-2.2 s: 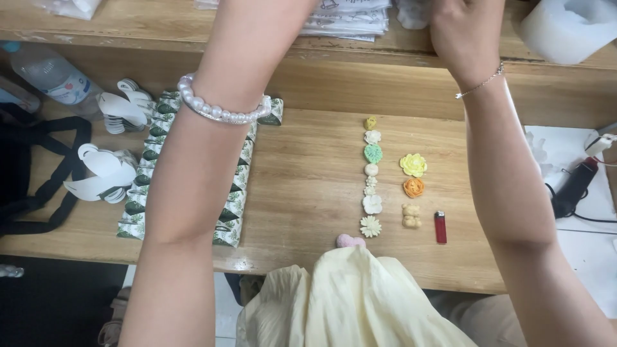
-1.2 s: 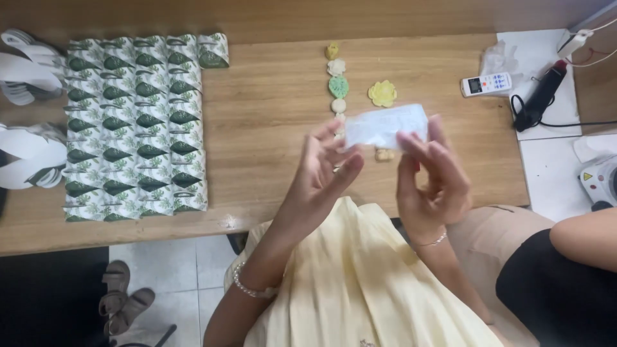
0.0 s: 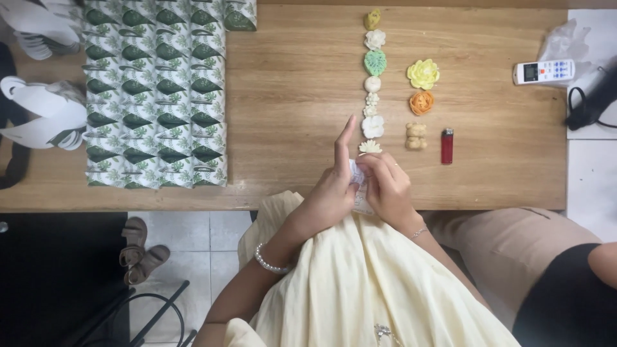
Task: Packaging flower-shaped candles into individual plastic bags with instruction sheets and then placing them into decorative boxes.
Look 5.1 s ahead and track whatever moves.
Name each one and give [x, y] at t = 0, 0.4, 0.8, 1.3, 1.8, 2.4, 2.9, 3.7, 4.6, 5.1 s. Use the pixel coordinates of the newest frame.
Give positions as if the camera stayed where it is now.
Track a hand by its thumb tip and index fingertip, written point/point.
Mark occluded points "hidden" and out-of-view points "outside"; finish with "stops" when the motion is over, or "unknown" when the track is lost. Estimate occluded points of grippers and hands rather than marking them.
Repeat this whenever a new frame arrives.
clear plastic bag with printed sheet: [359, 188] [362, 201] [368, 183] [354, 177] [353, 168] [349, 180] [353, 174] [359, 165] [333, 175] [289, 148]
left hand: [351, 184]/[349, 117] [350, 189]/[388, 139] [354, 177]/[363, 124] [352, 150]/[327, 106] [356, 132]/[349, 123] [345, 153]/[341, 159] [370, 170]/[367, 154] [334, 131]/[351, 125] [306, 160]/[348, 154] [258, 138]/[292, 124]
right hand: [365, 167]/[360, 159] [381, 164]/[379, 156] [385, 145]/[384, 149] [379, 149]/[377, 146] [389, 140]/[388, 135] [349, 175]/[356, 158] [351, 187]/[350, 177] [362, 183]/[349, 173] [383, 179]/[372, 159] [367, 130]/[387, 118]

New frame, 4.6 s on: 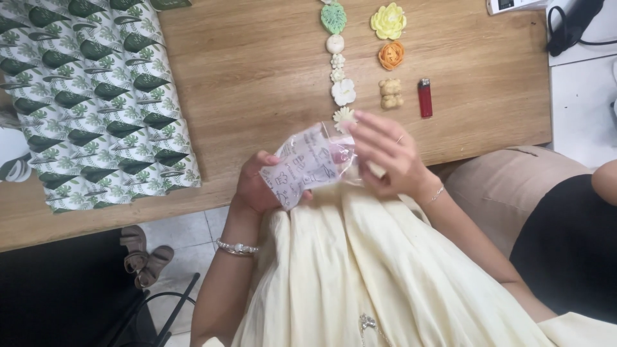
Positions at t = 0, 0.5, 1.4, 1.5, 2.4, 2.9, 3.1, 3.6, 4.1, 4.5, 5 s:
clear plastic bag with printed sheet: [305, 166] [254, 145] [257, 144] [259, 144] [276, 136] [275, 139] [276, 140] [274, 141] [275, 140] [276, 141] [299, 127]
white flower-shaped candle: [343, 92] [344, 96] [366, 74] [364, 76] [338, 81] [346, 86] [352, 83] [339, 75] [339, 70] [342, 57] [338, 70]
left hand: [272, 156]/[317, 140] [217, 143]/[252, 118] [219, 140]/[255, 114] [221, 141]/[256, 115] [238, 127]/[278, 102] [238, 131]/[279, 106] [238, 132]/[278, 106] [237, 136]/[277, 108] [238, 136]/[279, 109] [239, 136]/[278, 110] [244, 124]/[284, 100]
right hand: [357, 160]/[341, 142] [337, 103]/[356, 86] [392, 66]/[352, 53] [400, 65]/[353, 50] [386, 61]/[322, 68] [388, 64]/[325, 62] [381, 59]/[326, 60] [368, 35]/[320, 32] [363, 45]/[335, 34] [371, 32]/[332, 33] [367, 40]/[322, 45]

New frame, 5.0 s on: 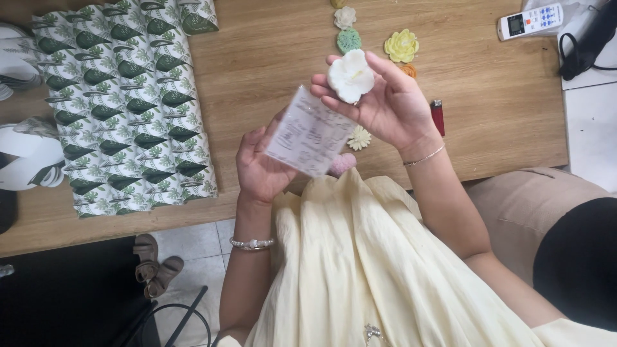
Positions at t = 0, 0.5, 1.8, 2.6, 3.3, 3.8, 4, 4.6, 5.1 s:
clear plastic bag with printed sheet: [310, 131] hidden outside outside [417, 39] [302, 105] [254, 119] [234, 125] [209, 114]
white flower-shaped candle: [350, 76] [436, 83] [465, 105] [469, 108] [495, 96] [344, 106] [324, 114] [297, 129] [279, 135]
left hand: [258, 127]/[296, 105] [369, 118]/[345, 93] outside outside [410, 44]/[400, 27] [297, 114]/[276, 85] [249, 126]/[215, 99] [181, 127]/[243, 99] [173, 127]/[218, 80]
right hand: [378, 48]/[334, 53] [437, 79]/[432, 65] [471, 101]/[481, 97] [476, 102]/[485, 98] [498, 89]/[497, 85] [355, 101]/[330, 96] [328, 108]/[310, 99] [276, 136]/[288, 110] [255, 143]/[268, 121]

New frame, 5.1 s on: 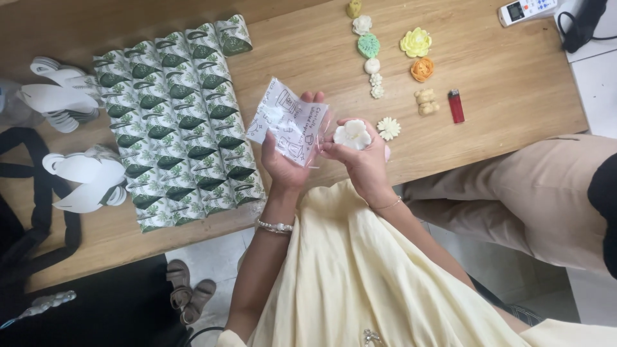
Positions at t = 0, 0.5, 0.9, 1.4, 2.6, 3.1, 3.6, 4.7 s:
clear plastic bag with printed sheet: [290, 123] [272, 123] [268, 118] [278, 105] [291, 89] [292, 93] [301, 96] [303, 93]
white flower-shaped candle: [352, 136] [328, 132] [325, 129] [328, 134] [342, 119] [336, 122] [340, 118] [335, 116]
left hand: [268, 136]/[293, 92] [276, 131]/[279, 95] [246, 117]/[269, 85] [254, 96]/[283, 76] [272, 96]/[289, 82] [291, 98]/[306, 93] [289, 107]/[319, 102] [328, 111]/[322, 98]
right hand: [330, 146]/[339, 124] [326, 133]/[314, 118] [324, 135]/[308, 118] [323, 142]/[315, 115] [347, 119]/[324, 96] [332, 124]/[328, 99] [332, 120]/[345, 103] [335, 137]/[347, 94]

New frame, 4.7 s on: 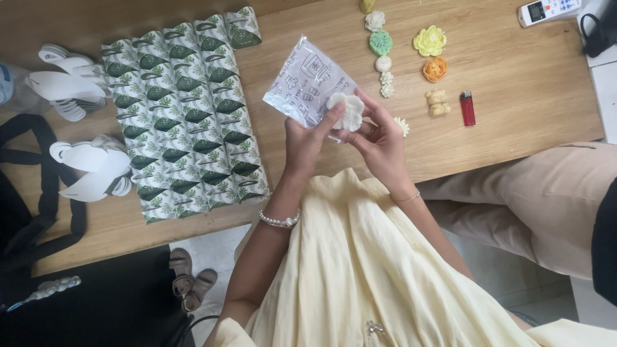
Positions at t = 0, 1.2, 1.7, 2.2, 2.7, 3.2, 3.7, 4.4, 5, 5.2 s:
clear plastic bag with printed sheet: [313, 87] [349, 112] [354, 115] [336, 102] [338, 110] [336, 105] [341, 115] [350, 134] [356, 146] [359, 130]
white flower-shaped candle: [345, 112] [348, 132] [354, 134] [350, 119] [350, 121] [345, 109] [341, 117] [347, 130] [346, 138] [347, 124]
left hand: [339, 106]/[333, 93] [358, 141]/[360, 129] [331, 120]/[337, 119] [337, 119]/[338, 111] [353, 133]/[350, 117] [353, 125]/[349, 112] [357, 142]/[349, 110] [362, 171]/[363, 128] [346, 142]/[348, 125] [352, 133]/[349, 114]
right hand: [344, 133]/[358, 89] [342, 158]/[361, 90] [344, 153]/[359, 102] [350, 140]/[374, 94] [355, 146]/[354, 115] [362, 122]/[362, 106] [363, 123]/[363, 94] [349, 154]/[362, 100] [361, 147]/[361, 125] [376, 136]/[374, 112]

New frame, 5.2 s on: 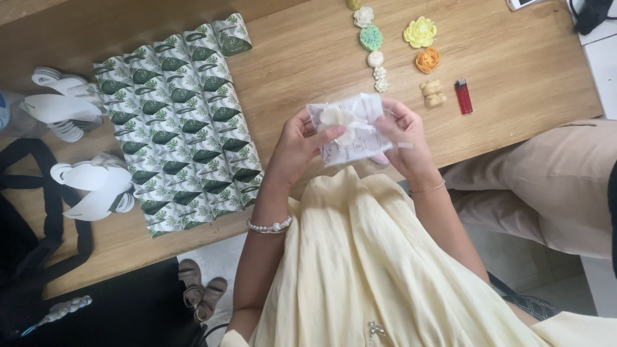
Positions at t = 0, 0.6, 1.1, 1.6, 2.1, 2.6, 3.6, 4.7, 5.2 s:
clear plastic bag with printed sheet: [349, 128] [352, 115] [347, 118] [348, 118] [354, 112] [348, 112] [337, 124] [342, 135] [325, 130]
white flower-shaped candle: [336, 123] [339, 129] [340, 133] [345, 131] [351, 126] [344, 124] [337, 137] [339, 143] [321, 138]
left hand: [342, 132]/[338, 113] [327, 114]/[333, 113] [323, 126]/[326, 123] [332, 111]/[338, 114] [339, 109]/[331, 115] [330, 121]/[311, 82] [312, 105]/[310, 114] [345, 163]/[331, 117] [333, 156]/[312, 114]
right hand: [366, 133]/[363, 109] [362, 117]/[348, 111] [356, 122]/[347, 116] [365, 114]/[355, 112] [381, 99]/[379, 97] [374, 107]/[382, 81] [368, 96]/[366, 91] [363, 106]/[362, 96] [350, 136]/[354, 97]

